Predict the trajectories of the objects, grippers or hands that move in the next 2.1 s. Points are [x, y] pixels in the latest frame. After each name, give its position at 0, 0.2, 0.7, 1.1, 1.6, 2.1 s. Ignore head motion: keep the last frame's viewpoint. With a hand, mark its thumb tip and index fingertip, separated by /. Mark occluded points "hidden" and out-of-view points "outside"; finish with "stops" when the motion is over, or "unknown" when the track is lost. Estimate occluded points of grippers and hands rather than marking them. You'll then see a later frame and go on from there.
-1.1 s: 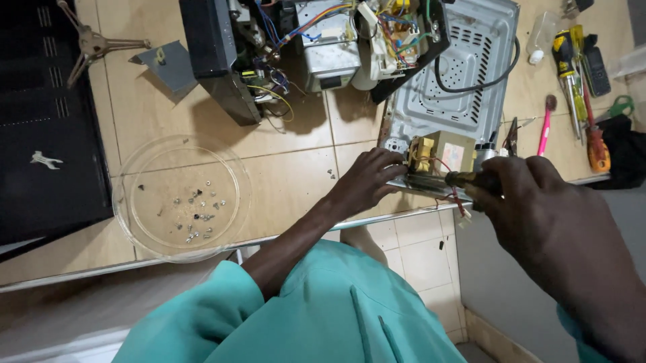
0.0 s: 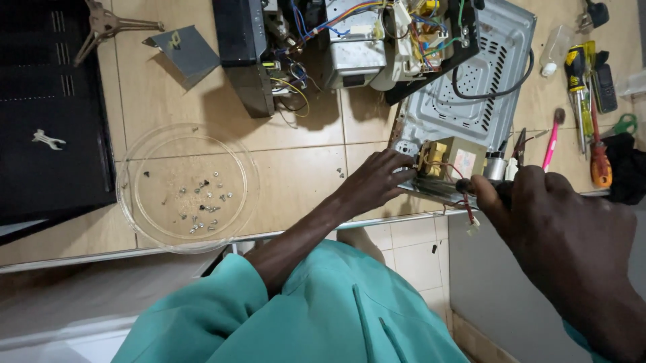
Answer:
right hand: [474, 185]/[537, 211] [492, 207]/[502, 191] [470, 203]/[479, 196] [490, 211]/[484, 190] [477, 207]/[479, 191] [481, 210]/[494, 182]

